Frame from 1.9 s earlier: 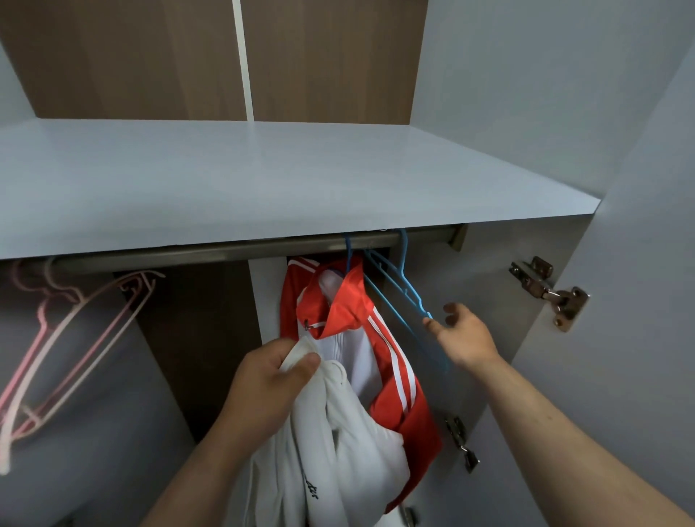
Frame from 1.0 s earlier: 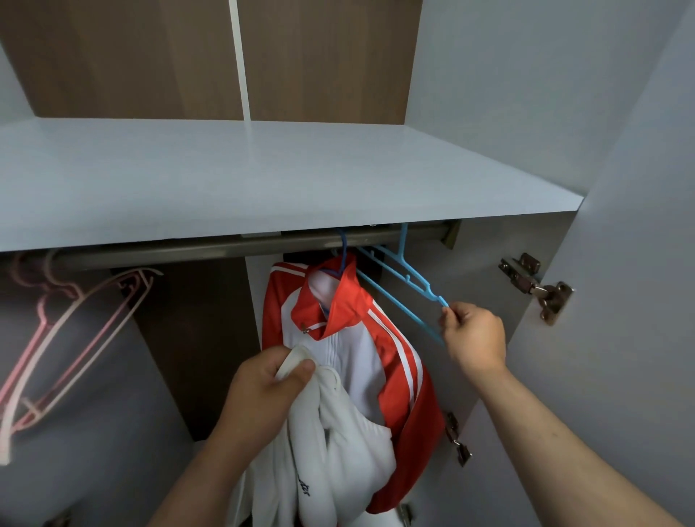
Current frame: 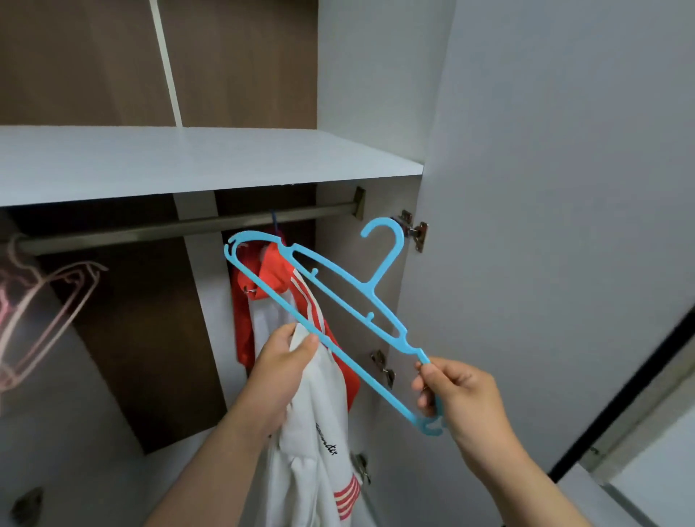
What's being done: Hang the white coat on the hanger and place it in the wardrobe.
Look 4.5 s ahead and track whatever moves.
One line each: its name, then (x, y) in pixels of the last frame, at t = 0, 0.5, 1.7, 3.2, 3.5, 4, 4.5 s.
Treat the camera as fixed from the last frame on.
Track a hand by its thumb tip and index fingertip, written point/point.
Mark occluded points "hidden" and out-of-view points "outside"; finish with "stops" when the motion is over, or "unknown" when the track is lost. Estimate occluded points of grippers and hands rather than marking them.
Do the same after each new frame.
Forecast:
white zip jacket with red stripes: (309, 440) outside outside outside outside outside outside
light blue plastic hanger: (347, 313) (487, 438) outside outside outside (399, 487) (407, 432)
left hand: (313, 329)/(315, 328) (397, 425)/(398, 421) outside (322, 468)/(334, 489) outside (335, 474)/(288, 515) (366, 449)/(323, 463)
right hand: (425, 368)/(412, 378) (547, 510)/(534, 517) outside outside outside (405, 454)/(419, 450) (435, 412)/(422, 377)

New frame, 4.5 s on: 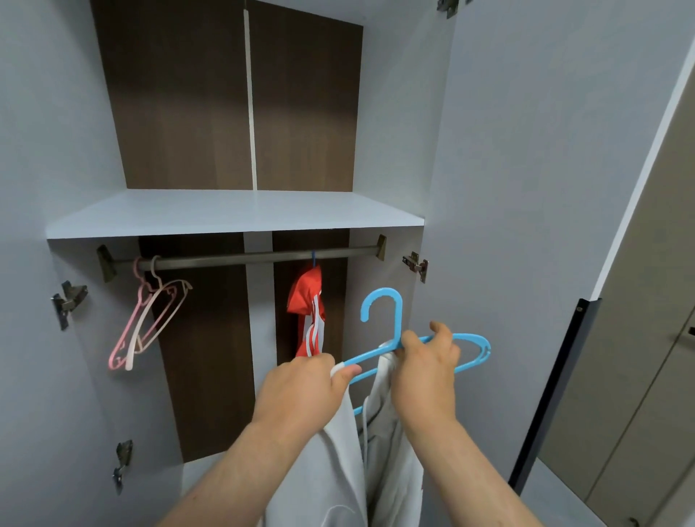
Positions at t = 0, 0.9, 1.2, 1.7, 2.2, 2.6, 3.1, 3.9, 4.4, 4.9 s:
white zip jacket with red stripes: (342, 467) (315, 481) (325, 472) (322, 468) (326, 479) (302, 452) (318, 436) (310, 459) (309, 453) (309, 444)
light blue plastic hanger: (386, 361) (301, 382) (331, 388) (338, 389) (346, 407) (364, 433) (366, 375) (340, 393) (343, 389) (344, 369)
left hand: (361, 362)/(338, 375) (262, 366)/(236, 386) (294, 370)/(266, 391) (303, 368)/(276, 388) (279, 359)/(271, 372) (244, 301)/(254, 306) (288, 407)/(284, 400) (322, 339)/(323, 358) (274, 364)/(250, 384) (276, 345)/(247, 367)
right hand: (407, 358)/(401, 340) (447, 366)/(451, 369) (383, 366)/(387, 364) (387, 360)/(393, 346) (375, 375)/(390, 404) (397, 418)/(404, 435) (398, 373)/(382, 378) (367, 386)/(354, 360) (397, 368)/(376, 376) (423, 386)/(389, 368)

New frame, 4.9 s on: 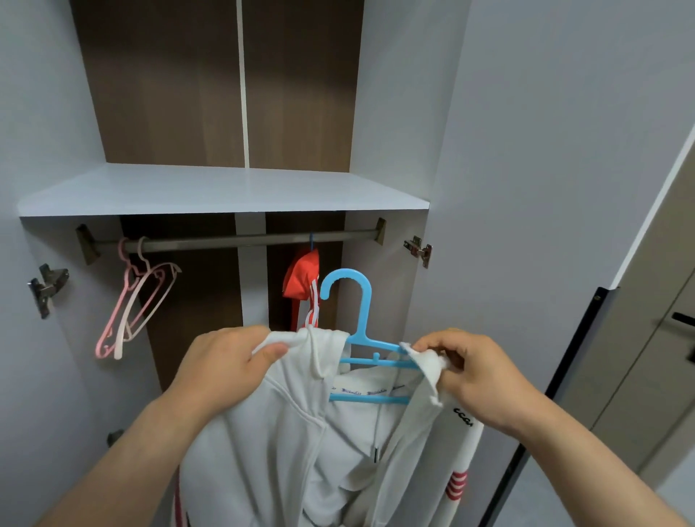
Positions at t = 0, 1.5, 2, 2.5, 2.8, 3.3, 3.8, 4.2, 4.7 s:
white zip jacket with red stripes: (326, 440) (322, 455) (319, 459) (330, 443) (346, 447) (346, 441) (376, 471) (448, 502) outside
light blue plastic hanger: (361, 361) (352, 414) (344, 422) (356, 379) (376, 383) (370, 379) (405, 397) (512, 441) outside
left hand: (286, 336)/(256, 359) (277, 329)/(259, 374) (278, 333)/(259, 372) (296, 350)/(279, 368) (308, 352)/(296, 365) (316, 338)/(328, 331) (351, 379)/(338, 386) (438, 392)/(435, 395) outside
right hand: (442, 377)/(410, 360) (396, 388)/(385, 432) (395, 442)/(385, 434) (398, 375)/(400, 352) (424, 393)/(432, 383) (422, 376)/(442, 396) (421, 366)/(428, 372) (606, 476)/(627, 496) outside

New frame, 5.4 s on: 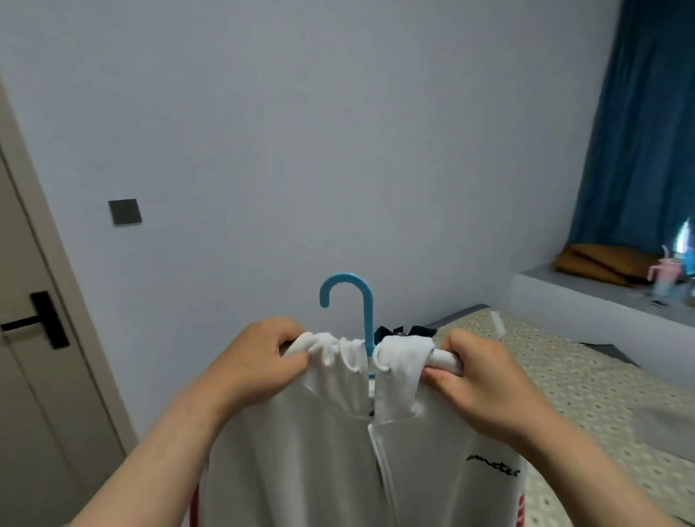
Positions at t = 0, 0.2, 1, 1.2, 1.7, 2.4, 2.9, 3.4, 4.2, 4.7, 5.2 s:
white zip jacket with red stripes: (364, 440) (427, 423) (555, 492) outside outside outside outside outside outside stops
light blue plastic hanger: (370, 373) (448, 345) (528, 353) (560, 376) (627, 460) (637, 512) outside outside (638, 526) stops
left hand: (309, 351)/(295, 357) (372, 312)/(340, 327) (474, 303)/(443, 312) (510, 319)/(475, 329) (565, 413)/(544, 408) (594, 467)/(575, 465) (597, 476)/(583, 480) (597, 477)/(583, 483) (576, 523)/(574, 501) outside outside
right hand: (420, 367)/(448, 372) (500, 353)/(533, 366) (588, 368)/(606, 386) (623, 397)/(645, 420) (682, 490)/(677, 486) outside outside outside outside outside outside

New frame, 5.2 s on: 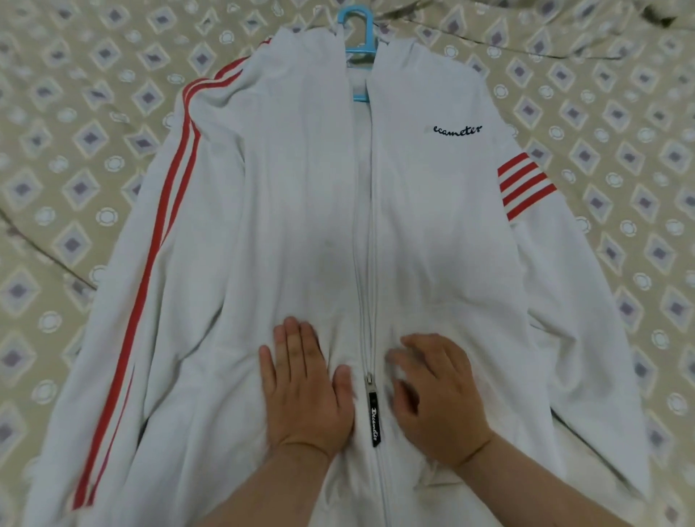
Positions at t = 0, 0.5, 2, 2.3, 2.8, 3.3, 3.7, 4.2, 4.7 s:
white zip jacket with red stripes: (347, 288) (347, 288) (348, 292) (353, 294) (372, 295) (367, 303) (367, 297) (369, 293) (360, 291)
left hand: (339, 363)/(300, 328) (340, 374)/(296, 329) (352, 383)/(302, 329) (353, 371)/(310, 326) (332, 201)/(309, 153) (332, 209)/(307, 161) (332, 212)/(307, 163) (336, 213)/(306, 159) (374, 275)/(315, 208)
right hand: (400, 374)/(393, 350) (392, 409)/(370, 399) (377, 231)/(378, 238) (376, 231)/(381, 234) (374, 233)/(377, 235) (371, 230)/(372, 234) (364, 192)/(362, 196) (359, 227)/(358, 217) (357, 226)/(360, 220)

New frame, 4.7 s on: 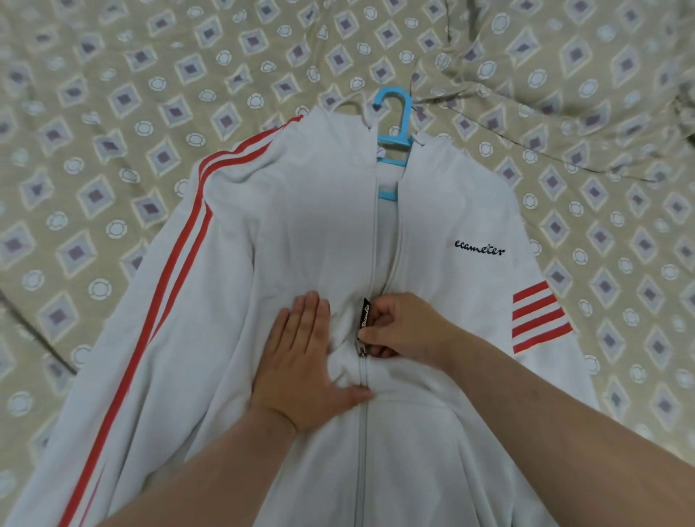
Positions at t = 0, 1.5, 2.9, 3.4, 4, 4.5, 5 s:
white zip jacket with red stripes: (353, 342) (342, 338) (349, 328) (340, 326) (329, 375) hidden hidden
light blue plastic hanger: (392, 162) (392, 162) (396, 159) (383, 182) (399, 182) hidden hidden
left hand: (371, 392)/(321, 302) (371, 384)/(318, 306) (365, 382)/(321, 308) (359, 383)/(321, 306) (321, 368)/(324, 320) unknown
right hand: (361, 335)/(365, 333) (387, 230)/(394, 233) (418, 175)/(442, 182) (404, 207)/(413, 198) (442, 212)/(448, 214) unknown

